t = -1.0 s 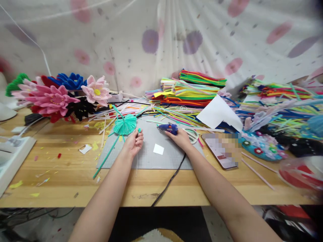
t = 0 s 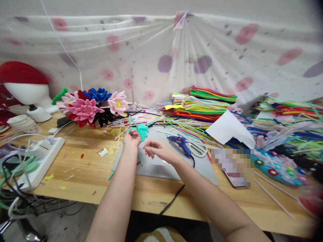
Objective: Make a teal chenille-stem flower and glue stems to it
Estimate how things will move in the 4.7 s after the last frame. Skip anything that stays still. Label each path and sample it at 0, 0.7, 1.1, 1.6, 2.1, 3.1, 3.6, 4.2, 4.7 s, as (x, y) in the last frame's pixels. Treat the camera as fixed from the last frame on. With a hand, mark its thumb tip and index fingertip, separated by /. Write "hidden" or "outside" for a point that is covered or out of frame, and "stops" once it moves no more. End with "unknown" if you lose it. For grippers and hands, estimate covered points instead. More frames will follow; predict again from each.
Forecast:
small teal chenille bud on thin wire: (131, 133) (114, 129) (116, 128) (117, 129) (122, 129) (134, 132) (139, 131) (147, 131) (148, 131)
left hand: (127, 131)/(129, 130) (110, 130)/(115, 128) (113, 129)/(118, 128) (114, 129)/(118, 128) (119, 127)/(123, 127) (135, 129)/(137, 129) (138, 129)/(141, 130) (146, 129)/(149, 132) (150, 128)/(150, 133)
right hand: (144, 149)/(145, 150) (140, 125)/(138, 122) (140, 120)/(140, 119) (144, 122)/(141, 125) (147, 128)/(147, 128) (142, 131)/(134, 141) (147, 135)/(140, 145) (149, 129)/(152, 128) (149, 131)/(153, 129)

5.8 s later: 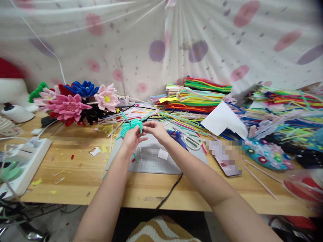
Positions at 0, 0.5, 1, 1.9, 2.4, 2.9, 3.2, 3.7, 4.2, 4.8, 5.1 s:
left hand: (140, 125)/(143, 128) (146, 128)/(148, 130) (146, 129)/(148, 131) (147, 128)/(147, 131) (140, 124)/(143, 125) (140, 126)/(141, 129) (139, 126)/(141, 128) (139, 128)/(140, 129) (140, 127)/(140, 129) (143, 127)/(145, 130) (144, 127)/(147, 129)
right hand: (142, 128)/(143, 126) (144, 129)/(143, 127) (143, 129)/(142, 128) (142, 130)/(142, 128) (138, 128)/(139, 130) (137, 129)/(140, 131) (137, 129)/(137, 131) (139, 130)/(137, 132) (140, 130)/(139, 133) (140, 125)/(141, 126) (141, 126)/(142, 127)

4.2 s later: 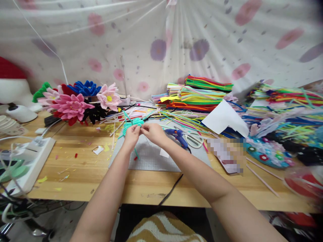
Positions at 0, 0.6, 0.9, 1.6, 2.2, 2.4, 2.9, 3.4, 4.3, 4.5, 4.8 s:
left hand: (142, 126)/(142, 128) (145, 125)/(147, 128) (146, 125)/(149, 127) (146, 127)/(148, 129) (144, 123)/(146, 126) (146, 122)/(146, 125) (144, 122)/(146, 122) (140, 117)/(143, 116) (138, 119)/(134, 123) (145, 124)/(141, 120) (147, 124)/(144, 122)
right hand: (142, 129)/(141, 132) (142, 124)/(143, 125) (143, 125)/(144, 125) (142, 125)/(144, 126) (146, 124)/(142, 122) (146, 125)/(143, 122) (146, 124)/(143, 121) (138, 122)/(140, 121) (145, 125)/(146, 122) (145, 126)/(146, 122) (146, 128)/(143, 122)

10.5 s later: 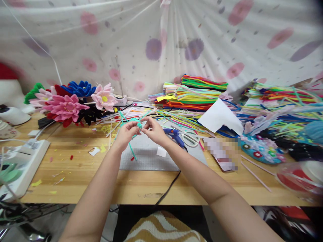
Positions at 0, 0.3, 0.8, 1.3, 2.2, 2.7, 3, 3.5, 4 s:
small teal chenille bud on thin wire: (140, 125) (140, 125) (140, 125) (139, 125) (127, 123) (126, 122) (125, 121) (135, 124) (137, 128)
left hand: (141, 128)/(141, 125) (143, 127)/(141, 125) (144, 126)/(143, 125) (138, 124)/(140, 128) (118, 120)/(122, 120) (122, 123)/(126, 120) (122, 122)/(125, 119) (135, 123)/(135, 123) (137, 125)/(136, 127)
right hand: (142, 130)/(141, 122) (141, 130)/(137, 124) (141, 130)/(138, 124) (141, 131)/(141, 121) (131, 126)/(131, 127) (133, 123)/(131, 121) (136, 126)/(133, 118) (217, 147)/(211, 144) (208, 144)/(205, 137)

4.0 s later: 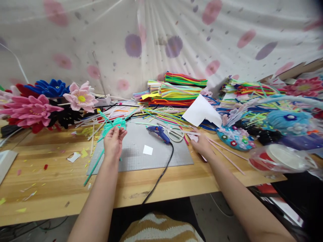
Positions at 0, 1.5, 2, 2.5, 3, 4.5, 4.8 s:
blue hot glue gun: (159, 132) (165, 126) stops
small teal chenille bud on thin wire: (119, 128) (123, 132) (131, 135) (132, 135) (133, 136) (132, 138) (135, 139)
left hand: (118, 125)/(119, 128) (125, 132)/(125, 131) (132, 135)/(132, 133) (137, 142)/(133, 129) (128, 131)/(129, 136) (133, 131)/(133, 133) (132, 133)/(133, 134)
right hand: (191, 139)/(188, 132) (165, 132)/(171, 126) (140, 138)/(142, 139) (130, 126)/(133, 130) (129, 127)/(134, 131) (132, 136)/(132, 131) (133, 137)/(132, 133)

